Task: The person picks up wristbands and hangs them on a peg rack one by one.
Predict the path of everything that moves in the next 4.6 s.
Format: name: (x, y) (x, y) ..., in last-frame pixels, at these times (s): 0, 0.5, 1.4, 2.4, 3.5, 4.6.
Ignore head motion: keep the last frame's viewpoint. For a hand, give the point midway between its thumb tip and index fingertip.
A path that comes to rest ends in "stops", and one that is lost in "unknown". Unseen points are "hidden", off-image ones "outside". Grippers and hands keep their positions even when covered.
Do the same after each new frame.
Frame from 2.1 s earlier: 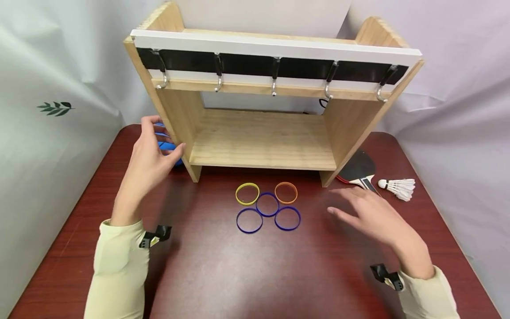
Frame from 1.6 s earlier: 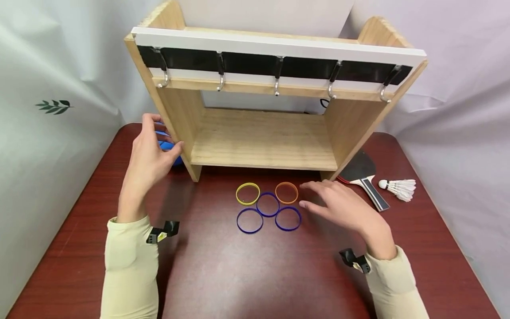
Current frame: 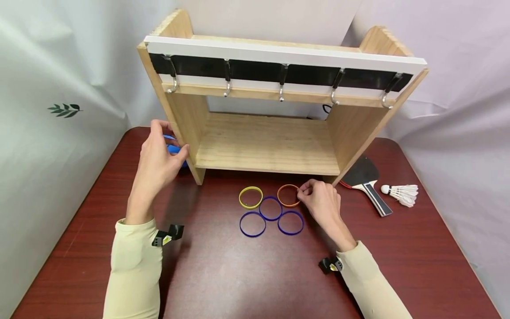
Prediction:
orange wristband: (289, 195) (297, 193) (204, 137) (175, 111) stops
right hand: (300, 194) (304, 184) (205, 116) (172, 87) (276, 183) (274, 202)

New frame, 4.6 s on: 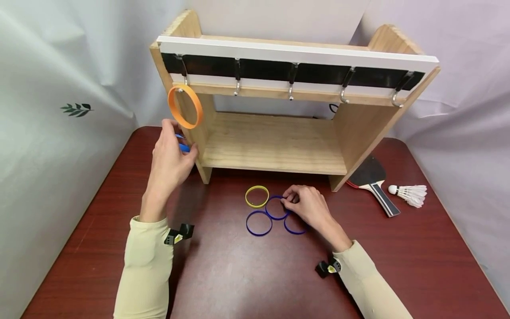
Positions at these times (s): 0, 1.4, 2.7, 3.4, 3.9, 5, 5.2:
blue wristband: (277, 207) (283, 197) (233, 111) (237, 109) stops
right hand: (281, 201) (291, 190) (239, 88) (260, 122) (262, 176) (261, 189) (261, 191)

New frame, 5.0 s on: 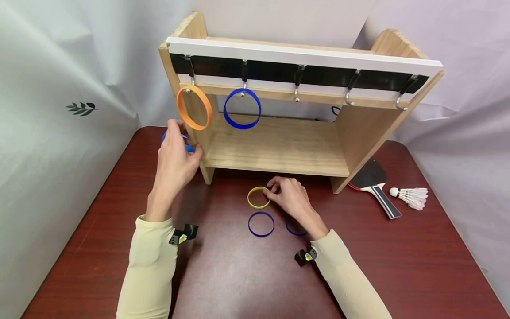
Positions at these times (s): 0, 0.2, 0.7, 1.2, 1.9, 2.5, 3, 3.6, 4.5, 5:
yellow wristband: (259, 197) (259, 197) (259, 197) (253, 199) (288, 146) (292, 116) stops
right hand: (263, 190) (263, 191) (264, 192) (259, 190) (303, 126) (310, 94) (309, 96) (302, 159) (297, 213) (297, 214)

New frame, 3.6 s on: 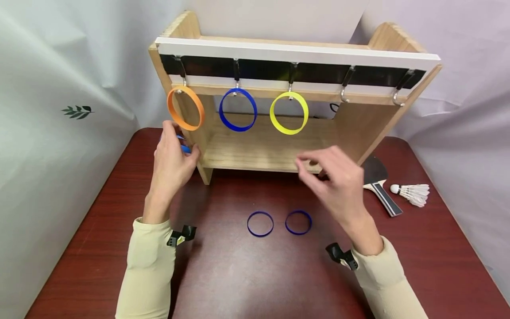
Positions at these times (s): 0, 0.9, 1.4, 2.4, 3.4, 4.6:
blue wristband: (298, 222) (298, 222) (299, 222) (303, 208) (339, 133) (338, 118)
right hand: (298, 159) (296, 212) (296, 213) (303, 199) (361, 114) (363, 99)

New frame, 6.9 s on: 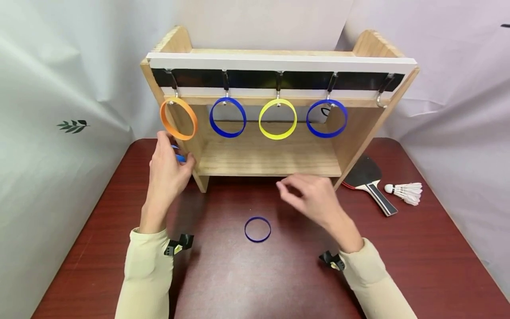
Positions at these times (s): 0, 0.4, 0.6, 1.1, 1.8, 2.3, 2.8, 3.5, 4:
blue wristband: (257, 229) (257, 229) (257, 229) (257, 229) (257, 229) (257, 230) (257, 229) (284, 195) (305, 177)
right hand: (279, 188) (259, 206) (257, 209) (257, 213) (257, 216) (256, 220) (257, 220) (285, 185) (311, 163)

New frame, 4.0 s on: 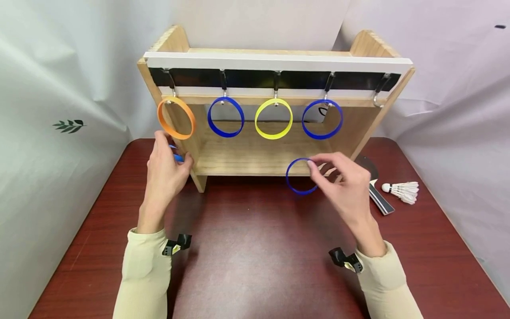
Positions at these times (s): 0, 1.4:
blue wristband: (303, 176) (372, 124)
right hand: (309, 163) (395, 108)

